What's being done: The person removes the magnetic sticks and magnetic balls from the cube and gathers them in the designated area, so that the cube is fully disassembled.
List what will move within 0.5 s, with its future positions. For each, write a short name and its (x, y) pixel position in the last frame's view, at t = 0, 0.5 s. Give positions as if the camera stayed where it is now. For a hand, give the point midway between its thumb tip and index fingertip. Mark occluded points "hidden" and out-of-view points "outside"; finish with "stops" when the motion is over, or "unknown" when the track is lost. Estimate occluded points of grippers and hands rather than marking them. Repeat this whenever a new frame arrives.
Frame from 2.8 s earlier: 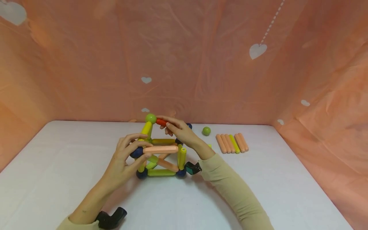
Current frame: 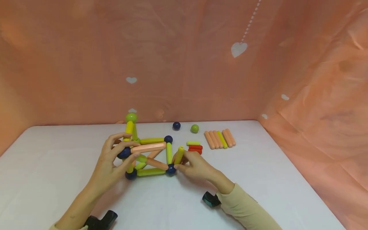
long yellow magnetic stick: (179, 157) (214, 141)
right hand: (172, 165) (208, 146)

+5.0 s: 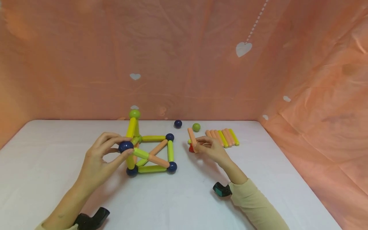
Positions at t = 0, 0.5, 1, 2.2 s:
long peach magnetic stick: (193, 140) (212, 134) (225, 131) (238, 136)
right hand: (193, 144) (211, 136) (224, 133) (238, 138)

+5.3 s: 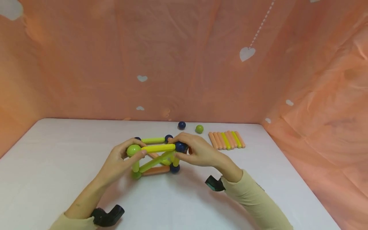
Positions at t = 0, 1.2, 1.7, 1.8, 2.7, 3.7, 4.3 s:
magnetic stick and ball cube structure: (156, 157) (152, 157) (151, 156) stops
dark blue magnetic ball: (181, 148) (181, 147) (180, 147) (181, 146) (185, 142) (189, 124) (192, 122)
left hand: (145, 151) (141, 151) (139, 150) (140, 150) (137, 148) stops
right hand: (170, 151) (170, 152) (171, 151) (172, 151) (174, 145) (186, 123) (189, 122)

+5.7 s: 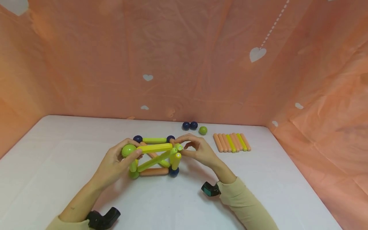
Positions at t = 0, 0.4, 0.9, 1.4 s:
short light green magnetic stick: (179, 148) (186, 137) (202, 153) (203, 155)
right hand: (175, 147) (184, 139) (201, 154) (200, 153)

